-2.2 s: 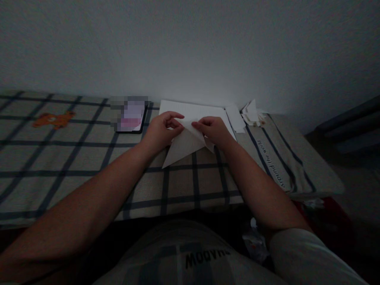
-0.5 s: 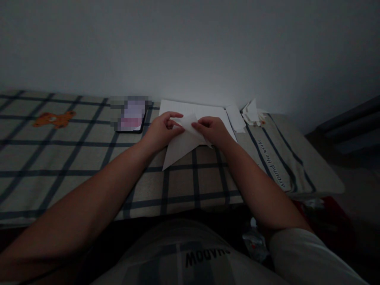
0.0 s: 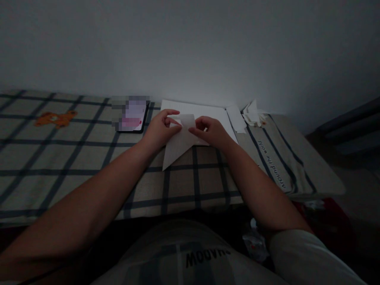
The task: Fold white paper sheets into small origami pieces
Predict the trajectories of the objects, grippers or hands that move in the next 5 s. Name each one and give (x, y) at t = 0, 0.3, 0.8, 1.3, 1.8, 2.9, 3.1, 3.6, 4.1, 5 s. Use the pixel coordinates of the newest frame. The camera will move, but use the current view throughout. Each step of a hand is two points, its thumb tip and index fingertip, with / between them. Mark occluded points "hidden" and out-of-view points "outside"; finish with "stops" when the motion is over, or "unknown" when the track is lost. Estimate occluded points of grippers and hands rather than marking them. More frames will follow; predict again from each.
white paper sheet: (180, 144) (179, 144) (178, 144) (177, 144) (177, 144) (176, 144) (176, 144) (175, 143) (173, 150) (174, 148)
right hand: (189, 129)/(195, 130) (192, 128)/(196, 132) (190, 127)/(197, 133) (195, 124)/(204, 133) (192, 124)/(197, 130) (194, 122)/(199, 127) (192, 125)/(199, 131) (191, 124)/(195, 129) (189, 127)/(191, 131) (194, 124)/(201, 130)

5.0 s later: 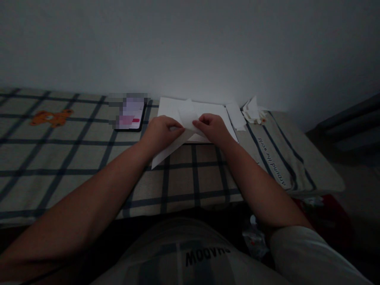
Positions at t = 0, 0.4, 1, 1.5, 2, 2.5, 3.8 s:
white paper sheet: (173, 146) (172, 148) (169, 151) (169, 151) (169, 151) (168, 150) (162, 155)
white paper strip: (188, 116) (186, 114) (186, 116) (192, 117) (186, 113) (195, 117) (196, 118)
right hand: (193, 121)/(200, 128) (191, 121)/(197, 127) (188, 128)/(203, 134) (192, 122)/(206, 129) (187, 128)/(199, 133) (193, 122)/(205, 129) (197, 121)/(202, 129)

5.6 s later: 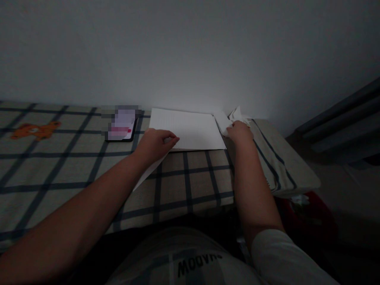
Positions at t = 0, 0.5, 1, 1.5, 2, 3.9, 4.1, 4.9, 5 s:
white paper sheet: (152, 167) (153, 167) (152, 168) (164, 160) (181, 152) (183, 123) (180, 125) (183, 141) (184, 142)
left hand: (178, 139)/(176, 141) (178, 139)/(176, 141) (178, 137)/(177, 140) (174, 133)/(178, 123) (179, 138)/(176, 142) (170, 129)/(158, 134) (167, 126)/(165, 122) (176, 132)/(172, 134) (179, 140)/(178, 134)
right hand: (229, 129)/(231, 128) (231, 129)/(233, 123) (208, 122)/(208, 122) (180, 134)/(181, 138) (191, 120)/(195, 131) (198, 120)/(204, 127) (194, 122)/(200, 126) (197, 127)/(195, 126) (197, 127)/(194, 126)

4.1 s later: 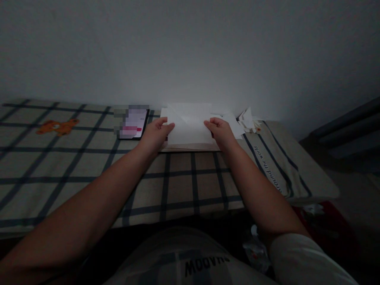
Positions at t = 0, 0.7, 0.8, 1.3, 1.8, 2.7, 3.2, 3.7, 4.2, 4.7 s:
white paper sheet: (189, 124) (191, 141) (192, 141) (190, 130) (186, 148) (183, 152) (183, 151) (182, 150) (185, 146) (184, 145)
left hand: (175, 126)/(174, 122) (184, 132)/(180, 133) (187, 139)/(186, 134) (183, 131)/(180, 121) (183, 131)/(183, 136) (187, 134)/(185, 137) (189, 133)/(184, 137) (187, 131)/(183, 135) (191, 139)/(190, 140) (190, 140)/(187, 139)
right hand: (203, 122)/(209, 126) (206, 127)/(203, 126) (205, 127)/(202, 127) (201, 117)/(202, 128) (192, 132)/(195, 135) (190, 134)/(196, 143) (190, 132)/(195, 143) (191, 131)/(196, 143) (195, 125)/(200, 139) (194, 126)/(199, 140)

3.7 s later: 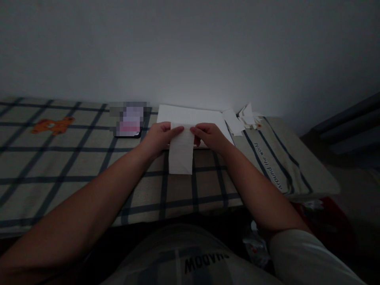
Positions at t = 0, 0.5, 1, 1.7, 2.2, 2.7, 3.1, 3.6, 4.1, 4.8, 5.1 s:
white paper sheet: (181, 148) (184, 143) (183, 143) (182, 145) (182, 146) (185, 144) (184, 143) (183, 137) (186, 133) (188, 130) (188, 128)
left hand: (186, 128)/(181, 133) (190, 137)/(188, 137) (189, 137)/(186, 137) (185, 128)/(180, 133) (181, 124)/(179, 128) (183, 128)/(182, 130) (186, 131)/(184, 132) (182, 126)/(178, 130) (179, 125)/(178, 126) (181, 127)/(180, 128) (182, 129)/(180, 131)
right hand: (189, 128)/(195, 141) (194, 121)/(199, 136) (193, 123)/(198, 138) (190, 127)/(196, 140) (191, 126)/(197, 139) (192, 125)/(198, 138) (192, 123)/(198, 137) (188, 130)/(195, 141) (192, 126)/(197, 135) (195, 124)/(200, 135) (195, 121)/(200, 133)

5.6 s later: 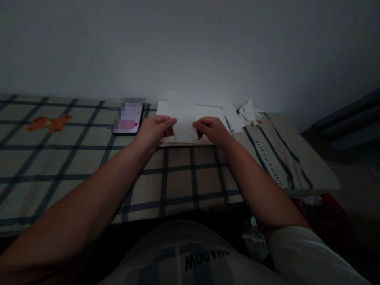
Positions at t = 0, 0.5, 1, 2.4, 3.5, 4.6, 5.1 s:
white paper sheet: (183, 118) (186, 115) (187, 113) (189, 110) (181, 112) (181, 114) (177, 113)
left hand: (177, 120)/(175, 124) (179, 122)/(177, 125) (181, 123)/(179, 127) (180, 127)/(179, 127) (183, 126)/(177, 130) (182, 128)/(176, 121) (189, 139)/(192, 119)
right hand: (192, 124)/(197, 134) (194, 122)/(198, 133) (195, 120)/(200, 132) (193, 122)/(196, 126) (190, 125)/(192, 128) (186, 128)/(189, 129) (187, 130)/(187, 132)

